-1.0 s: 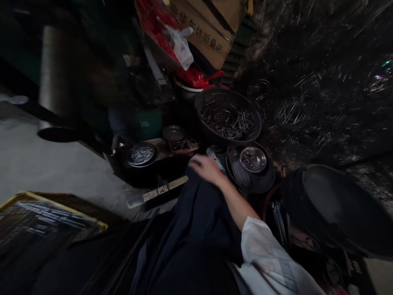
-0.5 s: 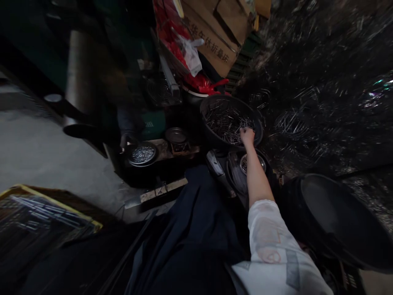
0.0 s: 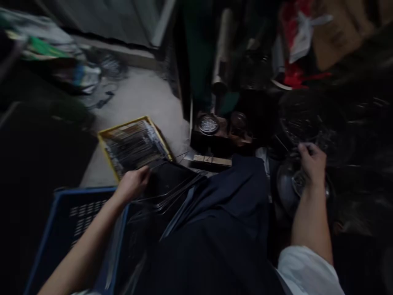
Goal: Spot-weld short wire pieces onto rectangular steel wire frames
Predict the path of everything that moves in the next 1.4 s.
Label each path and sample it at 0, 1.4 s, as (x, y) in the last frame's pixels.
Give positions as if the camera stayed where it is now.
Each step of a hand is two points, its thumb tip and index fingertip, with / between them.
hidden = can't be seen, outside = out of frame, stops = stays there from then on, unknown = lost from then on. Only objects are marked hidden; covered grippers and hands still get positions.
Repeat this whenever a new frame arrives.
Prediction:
U-shaped wire piece: (302, 150) (266, 198)
right hand: (299, 145)/(297, 146) (265, 183)/(267, 185)

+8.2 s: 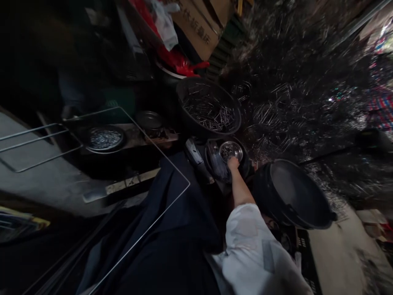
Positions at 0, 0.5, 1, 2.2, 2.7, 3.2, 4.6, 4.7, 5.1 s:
rectangular steel wire frame: hidden hidden (64, 188) (59, 192) (54, 186) (49, 180) (88, 172) stops
U-shaped wire piece: hidden hidden (56, 142) hidden hidden hidden (12, 112) stops
straight thin cross wire: hidden hidden (202, 173) (191, 146) hidden hidden (91, 164) stops

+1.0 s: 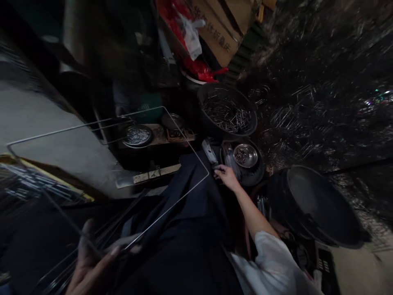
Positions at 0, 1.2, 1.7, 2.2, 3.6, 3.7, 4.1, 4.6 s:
rectangular steel wire frame: (114, 168) (110, 171) (108, 166) (105, 160) (129, 158) (131, 158) (130, 156) (124, 155)
U-shaped wire piece: (112, 133) hidden hidden hidden (89, 110) (90, 110) (90, 108) (97, 108)
straight thin cross wire: (216, 170) (209, 144) hidden hidden (132, 152) stops
left hand: (127, 247)/(92, 224) (103, 250)/(88, 220) unknown
right hand: (216, 170)/(215, 169) (207, 138)/(208, 141) (234, 160)/(237, 160) (233, 166)/(233, 163) (162, 196)/(137, 174) (162, 197)/(137, 174) (164, 197)/(137, 175) (160, 195)/(135, 172)

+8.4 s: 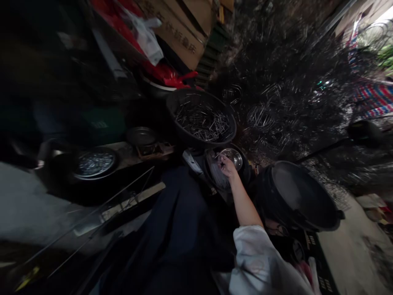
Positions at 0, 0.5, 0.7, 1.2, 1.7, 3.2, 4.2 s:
rectangular steel wire frame: hidden (81, 212) (80, 213) (36, 226) outside outside outside
short wire piece: (220, 157) (192, 186) (186, 189) (146, 185) (62, 194) (23, 186) (32, 174)
right hand: (219, 157)/(218, 155) (191, 191)/(184, 184) (187, 191)/(182, 189) (137, 189)/(148, 187) (62, 187)/(78, 189) (4, 187)/(41, 185) (17, 180)/(47, 177)

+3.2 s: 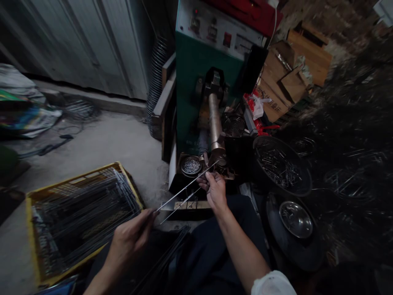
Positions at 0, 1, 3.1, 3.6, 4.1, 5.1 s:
rectangular steel wire frame: (185, 190) (189, 183) hidden hidden (218, 184) (215, 171)
short wire piece: hidden hidden hidden hidden (292, 205) (210, 179)
left hand: (157, 218)/(158, 212) (161, 205)/(163, 207) unknown
right hand: (206, 171)/(208, 175) (210, 170)/(211, 172) (288, 221)/(288, 219) (289, 218)/(288, 217) (290, 197)/(285, 199) (212, 175)/(213, 179)

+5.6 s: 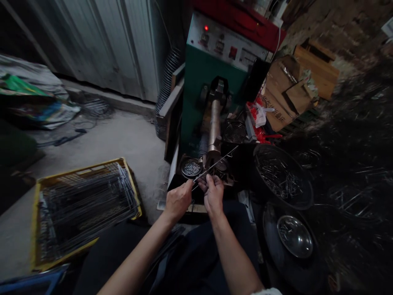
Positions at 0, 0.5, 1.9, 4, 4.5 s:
rectangular steel wire frame: (212, 168) (209, 167) (193, 187) hidden hidden
left hand: (189, 186)/(192, 188) (187, 184)/(190, 186) (164, 192)/(170, 193) unknown
right hand: (207, 174)/(209, 178) (205, 172)/(207, 176) (189, 219)/(192, 221) (175, 278)/(180, 270) (177, 275)/(181, 266)

